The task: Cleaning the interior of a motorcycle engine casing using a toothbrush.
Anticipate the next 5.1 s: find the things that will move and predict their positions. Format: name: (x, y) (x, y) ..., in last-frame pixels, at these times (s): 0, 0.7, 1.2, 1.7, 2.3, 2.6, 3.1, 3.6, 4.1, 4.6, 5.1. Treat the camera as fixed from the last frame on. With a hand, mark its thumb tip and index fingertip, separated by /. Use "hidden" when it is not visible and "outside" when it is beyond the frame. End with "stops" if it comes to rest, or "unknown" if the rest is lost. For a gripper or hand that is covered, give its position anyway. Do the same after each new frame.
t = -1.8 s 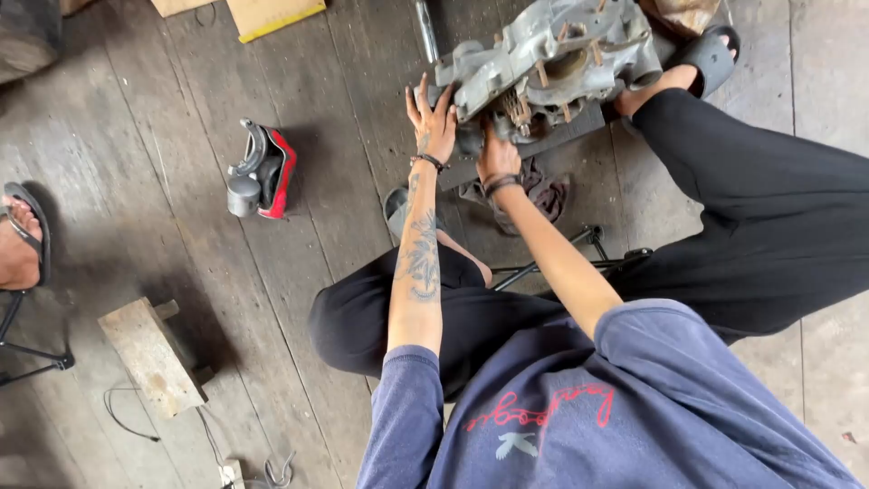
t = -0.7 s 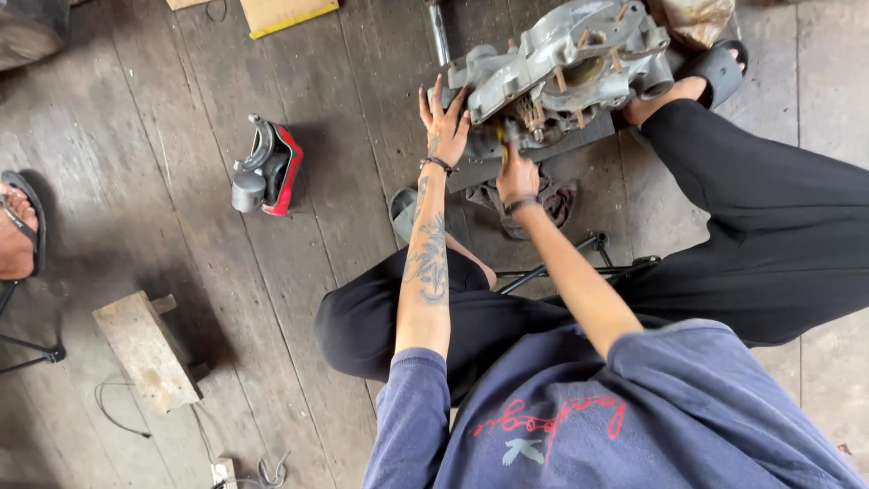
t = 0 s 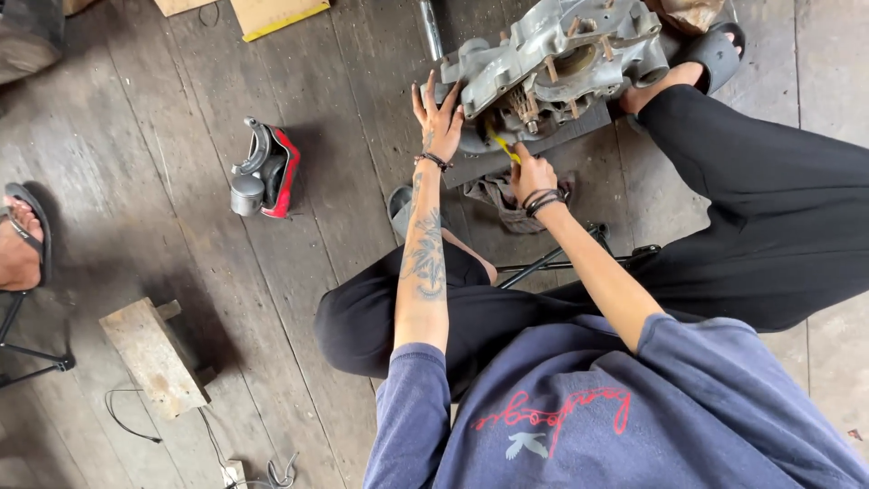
yellow toothbrush: (506, 148) (515, 144) (490, 162) (497, 145) hidden hidden hidden (521, 120) (504, 120) stops
left hand: (461, 105)/(460, 81) (464, 108)/(462, 84) (460, 104)/(460, 84) (465, 107)/(462, 88) (472, 102)/(472, 83) (478, 97)/(481, 75) (479, 100)/(482, 78) (479, 92)/(480, 70) (475, 81)/(478, 57) (473, 90)/(477, 67) (469, 84)/(471, 60)
right hand: (520, 168)/(518, 146) (533, 158)/(538, 144) (499, 174)/(504, 176) (515, 181)/(506, 153) (493, 132)/(508, 110) (496, 122)/(510, 105) (496, 112)/(506, 99) (518, 123)/(529, 120) (499, 117)/(502, 102) (491, 107)/(499, 99) (518, 130)/(531, 123)

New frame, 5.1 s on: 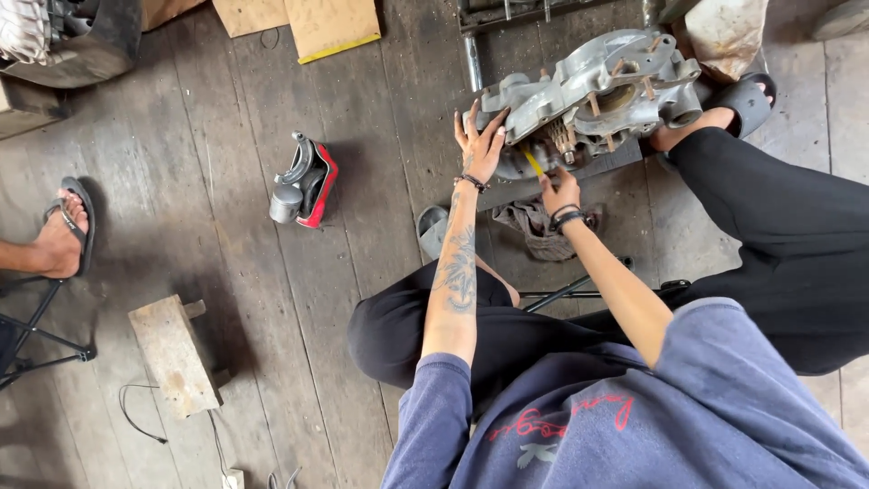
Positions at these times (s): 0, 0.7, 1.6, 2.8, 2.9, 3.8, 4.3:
yellow toothbrush: (535, 166) (544, 168) (541, 173) (523, 191) (530, 189) (535, 177) (545, 174)
left hand: (505, 125)/(508, 105) (503, 133)/(505, 116) (505, 136)/(507, 118) (501, 137)/(502, 118) stops
right hand: (544, 172)/(556, 168) (549, 175)/(559, 169) (539, 175)/(549, 180) (528, 203)/(533, 185) (532, 200)/(539, 180) (537, 191)/(544, 169) (544, 182)/(549, 177)

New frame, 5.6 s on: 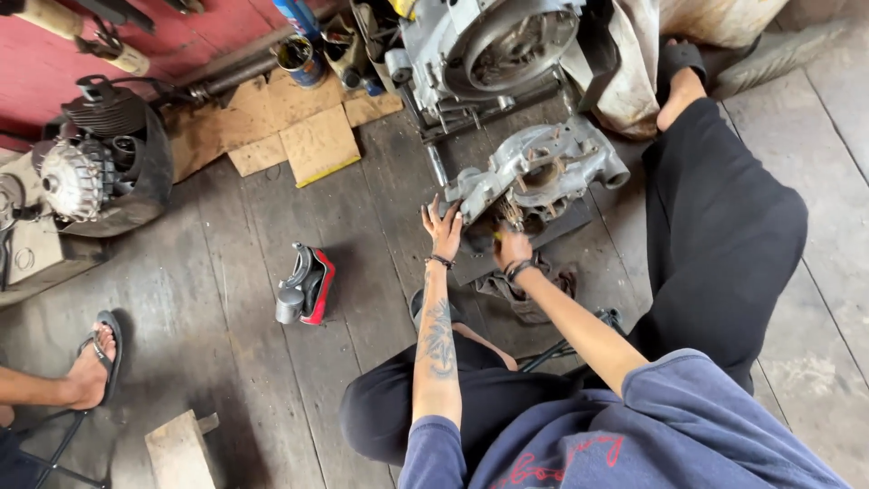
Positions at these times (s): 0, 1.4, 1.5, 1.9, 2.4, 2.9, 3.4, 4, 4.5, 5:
yellow toothbrush: (498, 238) (496, 241) (494, 245) (510, 233) (510, 240) (489, 255) (491, 255) (493, 253) (513, 238) (508, 230)
right hand: (498, 245)/(502, 230) (500, 250)/(501, 245) (501, 259)/(502, 250) (510, 243)/(512, 231) (505, 245)/(514, 241) (496, 267)/(495, 252) (501, 267)/(498, 251) (499, 262)/(497, 248) (514, 245)/(516, 235) (510, 240)/(511, 232)

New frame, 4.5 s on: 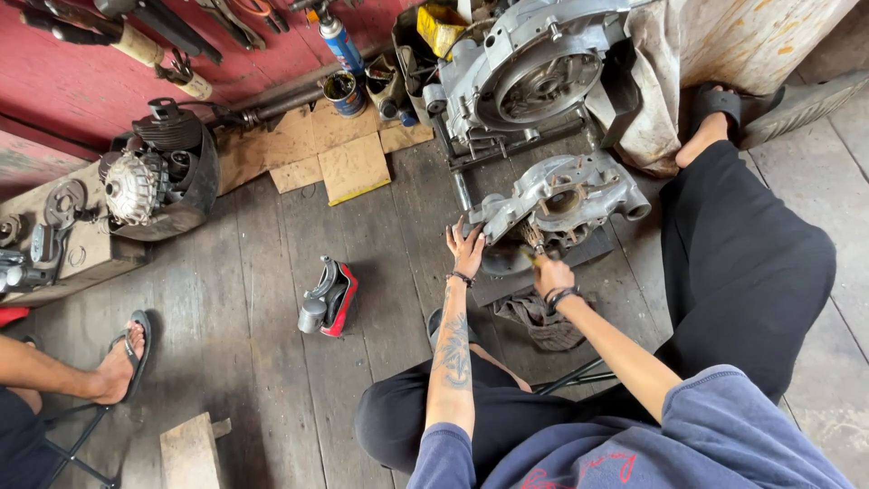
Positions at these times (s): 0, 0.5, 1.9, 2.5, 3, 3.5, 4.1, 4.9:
yellow toothbrush: (534, 261) (530, 251) (513, 277) (516, 276) (523, 282) (520, 280) (521, 278) (585, 283)
left hand: (484, 230)/(484, 218) (488, 231)/(488, 218) (487, 232)/(487, 220) (487, 232)/(486, 221) (487, 230)/(487, 220) (495, 243)/(495, 232) (496, 249)/(496, 237) (498, 250)/(498, 239)
right hand: (535, 268)/(537, 258) (531, 261)/(531, 254) (516, 281)/(523, 272) (520, 274)/(520, 267) (528, 286)/(537, 275) (533, 290)/(530, 278) (535, 286)/(535, 277) (595, 287)/(598, 285)

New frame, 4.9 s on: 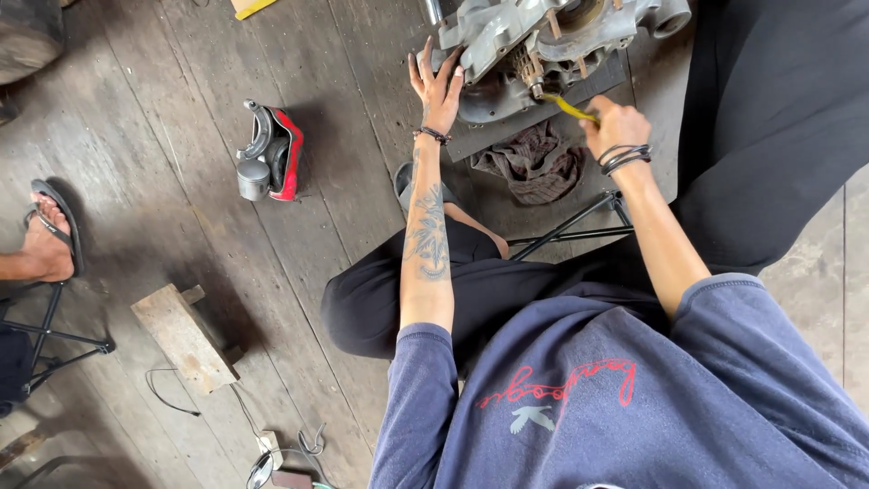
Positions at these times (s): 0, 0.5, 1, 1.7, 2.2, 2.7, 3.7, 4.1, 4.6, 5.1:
yellow toothbrush: (574, 111) (544, 119) (536, 112) (558, 112) (557, 118) (553, 121) (577, 108) (552, 138) (560, 116) (549, 131)
right hand: (586, 117)/(590, 114) (555, 129)/(552, 134) (550, 123)/(548, 128) (576, 120)/(577, 128) (572, 132)/(575, 142) (566, 135)/(567, 138) (603, 106)/(595, 103) (554, 153)/(561, 158) (568, 131)/(556, 145) (555, 148)/(547, 160)

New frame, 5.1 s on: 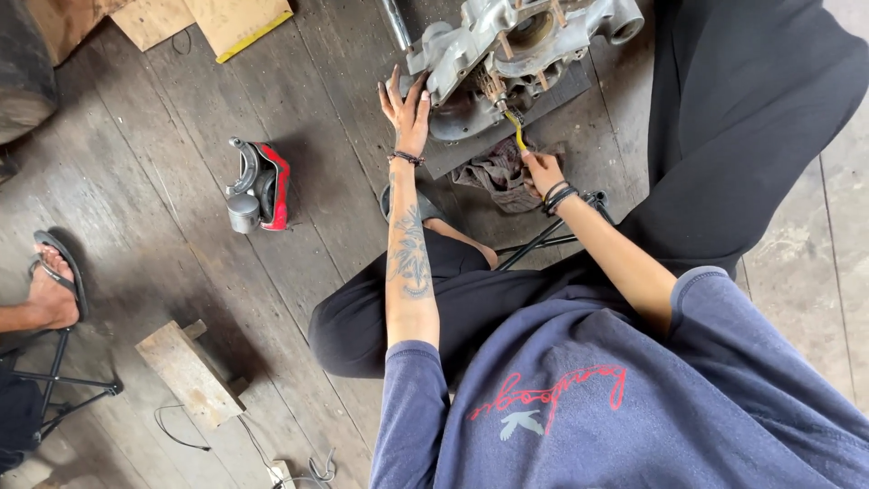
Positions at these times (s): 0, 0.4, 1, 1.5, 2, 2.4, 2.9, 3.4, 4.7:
yellow toothbrush: (519, 136) (512, 134) (442, 138) (450, 126) (443, 168) (444, 171) (434, 172) stops
left hand: (427, 92)/(427, 73) (440, 153)/(440, 154) (446, 146)/(441, 129) (454, 137)/(456, 125) (460, 123)/(448, 121) (456, 117)/(447, 114) (448, 132)/(444, 129) (454, 129)/(449, 126) (440, 132)/(440, 133)
right hand: (526, 152)/(520, 164) (516, 157)/(518, 126) (591, 165)/(575, 132) (575, 116)/(565, 86) (575, 121)/(564, 89) (573, 126)/(563, 94) (580, 126)/(570, 94) (578, 123)/(568, 92) (548, 98)/(539, 54)

